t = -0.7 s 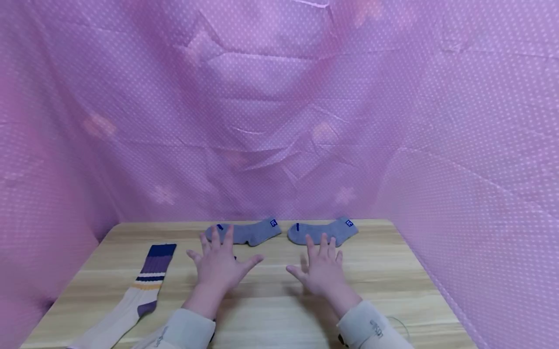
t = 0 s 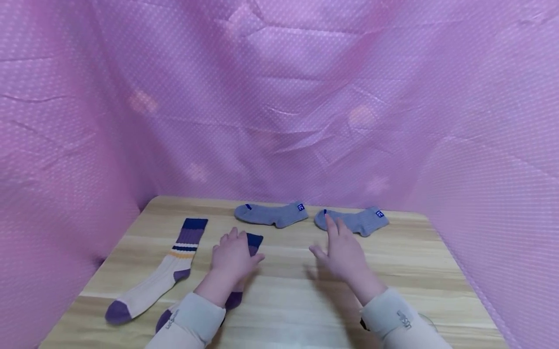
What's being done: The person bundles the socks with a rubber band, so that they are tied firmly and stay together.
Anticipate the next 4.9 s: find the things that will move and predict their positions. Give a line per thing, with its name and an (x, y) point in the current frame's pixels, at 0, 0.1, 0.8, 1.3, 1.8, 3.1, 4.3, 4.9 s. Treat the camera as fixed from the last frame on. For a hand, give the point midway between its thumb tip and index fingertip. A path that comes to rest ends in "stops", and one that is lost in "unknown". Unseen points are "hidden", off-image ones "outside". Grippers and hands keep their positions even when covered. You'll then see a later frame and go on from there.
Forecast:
cream and purple striped sock: (229, 284) (229, 284) (228, 284) (229, 284) (232, 282) (240, 282) (250, 287) (255, 288)
left hand: (250, 242) (248, 248) (247, 276) (253, 279) (258, 279) (268, 286) (279, 299) (283, 302)
right hand: (315, 229) (312, 230) (312, 246) (312, 252) (315, 258) stops

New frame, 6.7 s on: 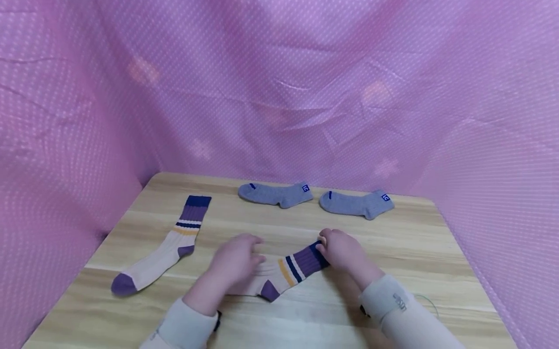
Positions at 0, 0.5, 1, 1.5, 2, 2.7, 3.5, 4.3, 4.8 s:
cream and purple striped sock: (271, 273) (270, 274) (270, 273) (270, 274) (272, 274) (276, 275) (297, 276) (306, 276) (304, 270)
left hand: (261, 251) (221, 267) (215, 257) (207, 263) (212, 269) (218, 262) (240, 247) (255, 243) (253, 241)
right hand: (315, 241) (312, 244) (313, 244) (312, 245) (315, 248) (323, 246) (348, 255) (353, 252) (351, 250)

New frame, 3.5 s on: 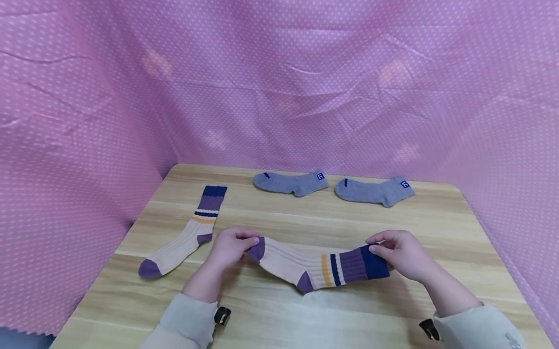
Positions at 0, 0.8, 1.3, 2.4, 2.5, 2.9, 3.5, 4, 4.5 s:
left hand: (253, 237) (268, 233) (267, 230) (314, 287) (313, 289) (311, 288) (296, 277) (231, 222) (223, 244)
right hand: (362, 245) (368, 243) (367, 241) (329, 272) (330, 273) (333, 273) (342, 271) (353, 248) (350, 250)

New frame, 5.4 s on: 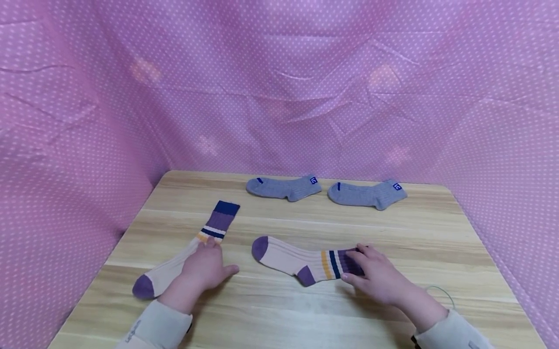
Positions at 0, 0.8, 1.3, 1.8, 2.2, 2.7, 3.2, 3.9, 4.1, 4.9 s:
cream and purple striped sock: (199, 249) (209, 248) (215, 245) (221, 248) (227, 245) (232, 241) (238, 238) (244, 235) (249, 233) (255, 236)
left hand: (223, 256) (234, 260) (238, 259) (246, 264) (250, 261) (255, 259) (260, 250) (265, 244) (268, 243) (275, 246)

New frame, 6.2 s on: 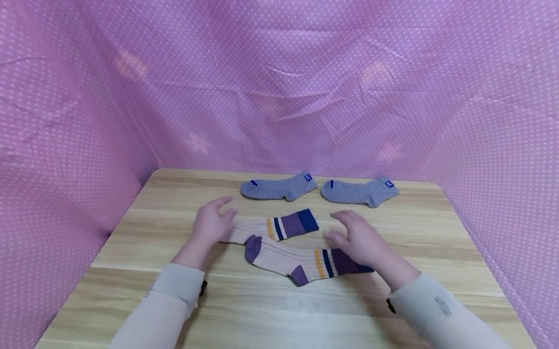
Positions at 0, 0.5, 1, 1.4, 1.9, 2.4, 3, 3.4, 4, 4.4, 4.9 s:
cream and purple striped sock: (257, 230) (257, 229) (257, 229) (258, 230) (260, 228) (267, 215) (287, 221) (299, 233) (307, 249) (310, 256) (309, 259)
left hand: (232, 203) (203, 210) (209, 216) (209, 219) (213, 213) (218, 198) (233, 198) (247, 204) (256, 215) (258, 222) (258, 227)
right hand: (325, 224) (306, 207) (303, 211) (304, 215) (308, 209) (317, 197) (343, 202) (358, 214) (367, 229) (368, 235) (365, 237)

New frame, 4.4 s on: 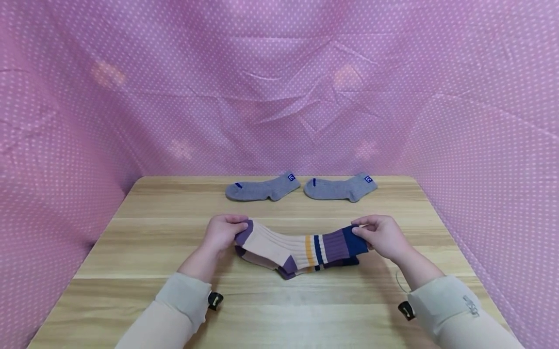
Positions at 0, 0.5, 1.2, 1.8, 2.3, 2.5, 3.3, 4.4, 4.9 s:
cream and purple striped sock: (294, 250) (294, 254) (293, 255) (293, 255) (293, 253) (293, 254) (289, 274) (289, 280) (287, 280)
left hand: (243, 222) (244, 227) (244, 232) (243, 231) (288, 255) (286, 271) (282, 302) (268, 313) (263, 311)
right hand: (348, 226) (345, 229) (340, 235) (341, 237) (324, 253) (323, 264) (319, 282) (315, 299) (314, 297)

